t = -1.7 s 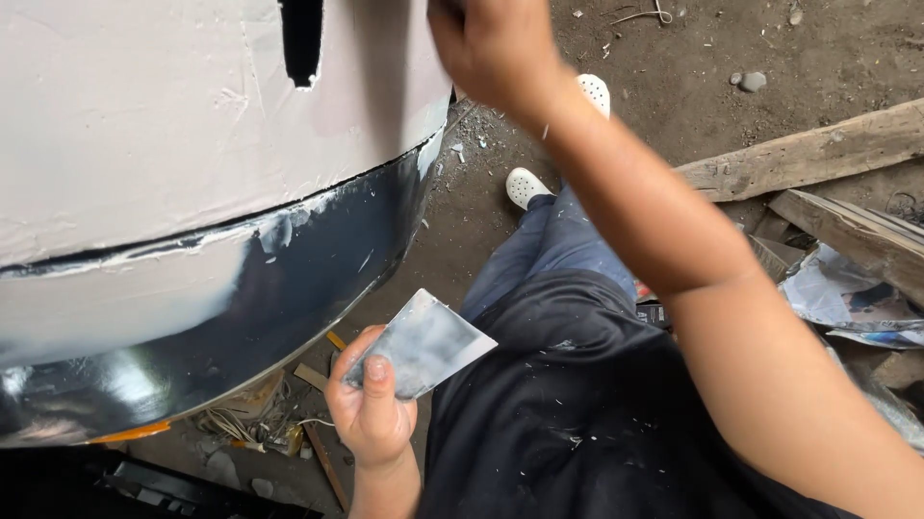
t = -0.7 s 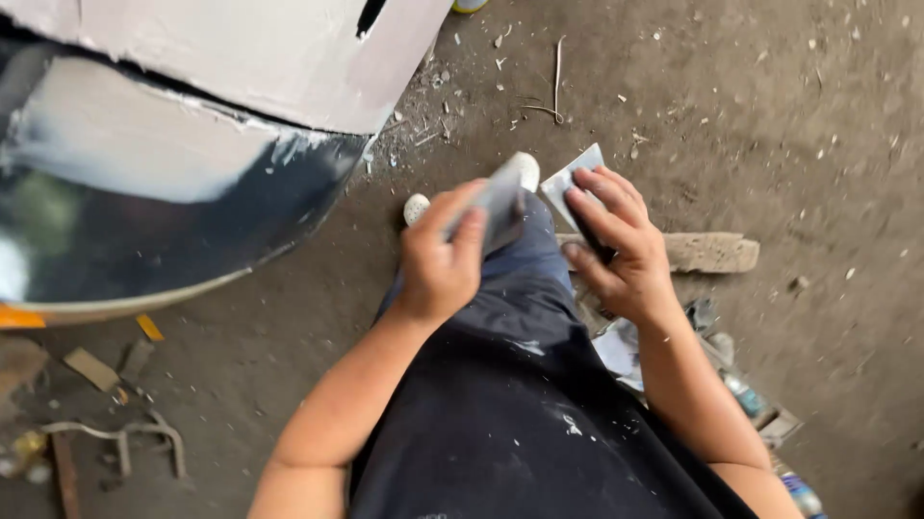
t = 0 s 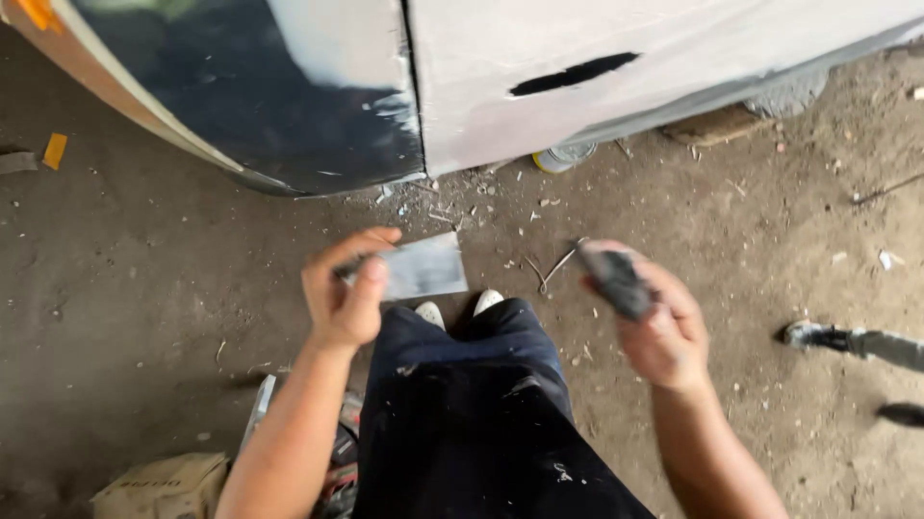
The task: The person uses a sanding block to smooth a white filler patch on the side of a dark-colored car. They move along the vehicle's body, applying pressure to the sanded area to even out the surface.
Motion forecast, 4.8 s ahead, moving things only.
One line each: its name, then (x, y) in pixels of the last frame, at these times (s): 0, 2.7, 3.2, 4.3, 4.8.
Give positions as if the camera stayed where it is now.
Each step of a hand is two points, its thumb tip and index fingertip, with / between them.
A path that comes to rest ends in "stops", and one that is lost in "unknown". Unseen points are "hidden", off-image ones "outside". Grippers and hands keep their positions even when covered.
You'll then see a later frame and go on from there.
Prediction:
small metal putty scraper: (411, 268) (366, 187) (362, 178) hidden (394, 205)
wide metal filler spreader: (616, 280) hidden (473, 132) (507, 231) (502, 152)
left hand: (381, 262)/(391, 246) (334, 188)/(341, 185) (321, 195)/(332, 171) (473, 254)/(474, 243) (369, 214)/(376, 185)

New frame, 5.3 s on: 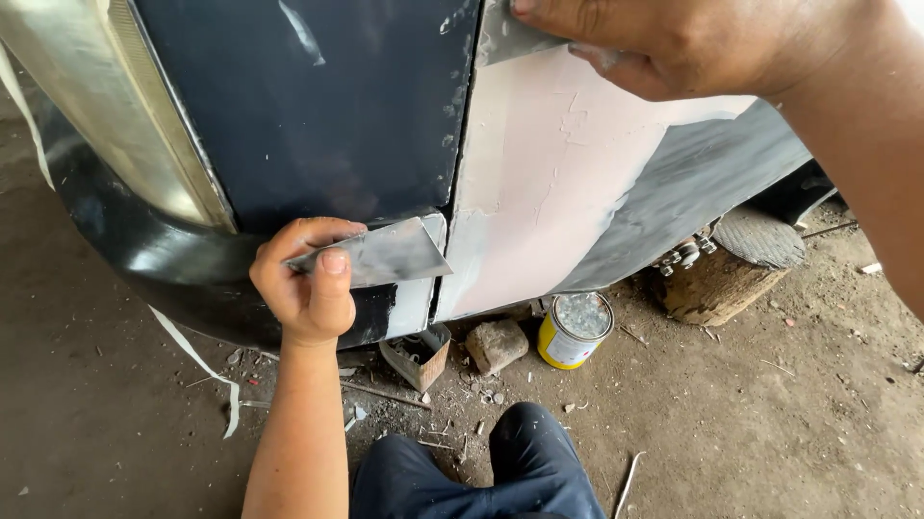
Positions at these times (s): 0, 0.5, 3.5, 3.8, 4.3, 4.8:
small metal putty scraper: (383, 255) (389, 249) (265, 301) (456, 374) (319, 291) (304, 297)
wide metal filler spreader: (520, 29) (535, 41) (528, 357) (531, 428) (657, 44) hidden
left hand: (336, 251)/(350, 229) (345, 243)/(357, 223) (287, 331)/(301, 308) (411, 374)/(417, 348) (253, 288)/(266, 277) (239, 289)/(258, 277)
right hand: (598, 56)/(536, 20) (599, 67)/(538, 43) (542, 388)/(529, 356) (552, 436)/(524, 392) (714, 105)/outside unknown

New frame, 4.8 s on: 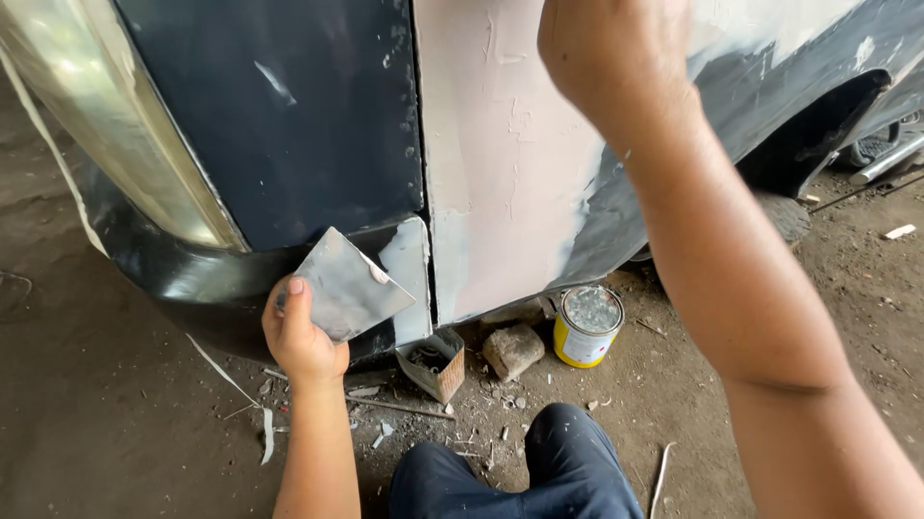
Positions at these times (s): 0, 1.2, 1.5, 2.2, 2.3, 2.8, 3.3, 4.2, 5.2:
small metal putty scraper: (346, 287) (352, 297) (459, 343) (372, 296) (356, 283) (344, 276) (341, 284) stops
wide metal filler spreader: hidden (507, 265) (529, 352) (556, 317) (594, 233) (550, 29) (473, 7) hidden (463, 94)
left hand: (295, 283)/(307, 274) (303, 301)/(318, 291) (420, 351)/(425, 329) (332, 311)/(341, 290) (302, 287)/(315, 272) (292, 279)/(309, 267) (289, 285)/(310, 276) (282, 286)/(304, 279) (284, 285)/(301, 279)

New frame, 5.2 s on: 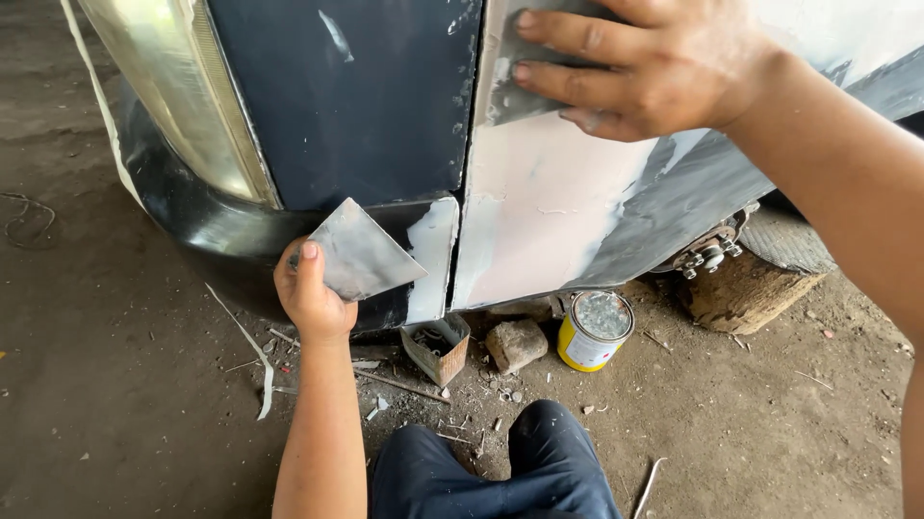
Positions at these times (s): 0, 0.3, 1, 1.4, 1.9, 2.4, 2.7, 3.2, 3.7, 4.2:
small metal putty scraper: (360, 255) (356, 251) (508, 284) (402, 239) (390, 244) (384, 245) (388, 243) (379, 245) (374, 248) (359, 253)
wide metal filler spreader: (531, 65) (566, 72) (615, 231) (608, 138) outside outside (693, 2) (542, 55) (592, 60) (684, 143)
left hand: (307, 247)/(325, 243) (298, 249)/(321, 238) (469, 297)/(468, 261) (359, 249)/(370, 231) (344, 240)/(353, 230) (337, 243)/(350, 234) (340, 240)/(354, 231) (330, 242)/(344, 231) (324, 244)/(332, 233) (306, 247)/(322, 233)
right hand: (575, 93)/(526, 79) (599, 98)/(555, 74) (603, 312)/(576, 258) (601, 222)/(563, 198) (602, 26)/outside (637, 23)/outside (707, 55)/(667, 18) (567, 129)/(511, 101) (601, 141)/(557, 102) (651, 204)/(639, 162)

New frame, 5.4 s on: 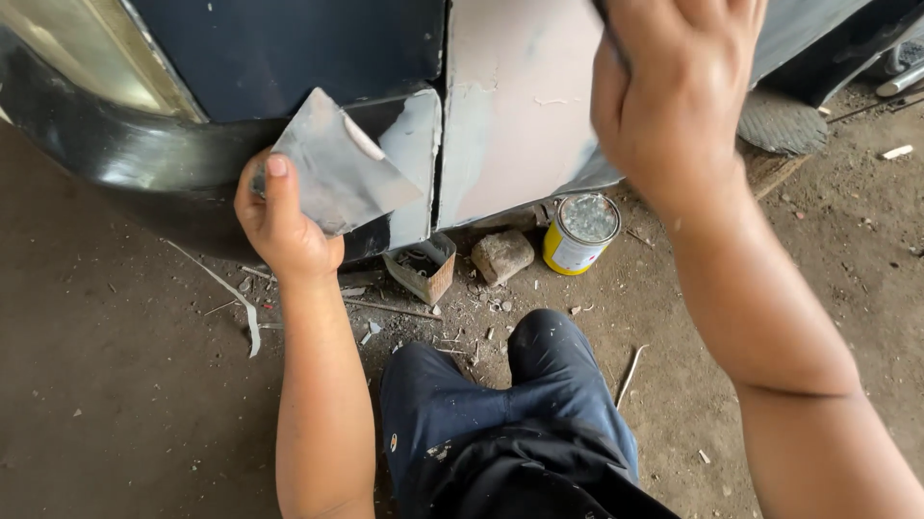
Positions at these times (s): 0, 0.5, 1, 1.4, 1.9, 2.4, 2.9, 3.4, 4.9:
small metal putty scraper: (336, 166) (436, 204) (471, 239) (468, 235) (319, 171) (322, 177) (324, 173) (323, 178) (305, 147)
wide metal filler spreader: hidden (516, 205) (555, 252) (536, 244) (535, 76) (514, 113) (565, 42) (521, 124) (515, 79)
left hand: (279, 162)/(296, 149) (404, 219)/(401, 190) (422, 245)/(434, 221) (439, 244)/(435, 219) (257, 165)/(279, 163) (255, 171)/(281, 170) (257, 166)/(282, 187) (252, 171)/(276, 166) (236, 148)/(253, 134)

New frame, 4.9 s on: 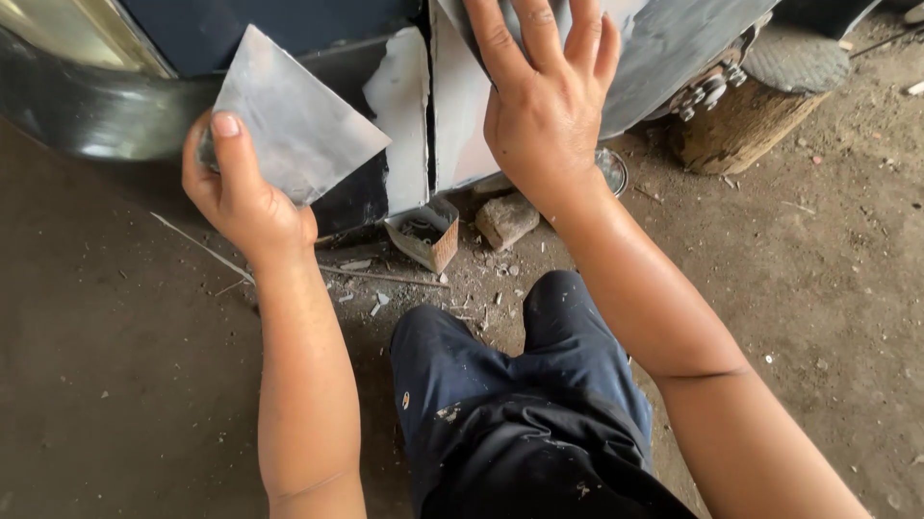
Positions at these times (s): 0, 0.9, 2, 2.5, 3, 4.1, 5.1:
small metal putty scraper: (293, 118) (289, 144) (276, 165) (290, 149) (286, 148) (260, 153) (264, 181)
wide metal filler spreader: (513, 22) hidden hidden hidden hidden (677, 99) (494, 215)
left hand: (219, 124)/(236, 108) (219, 146)/(239, 130) (202, 157)/(225, 142) (222, 142)/(240, 126) (219, 138)/(240, 129) (206, 146)/(224, 99) (212, 173)/(220, 134)

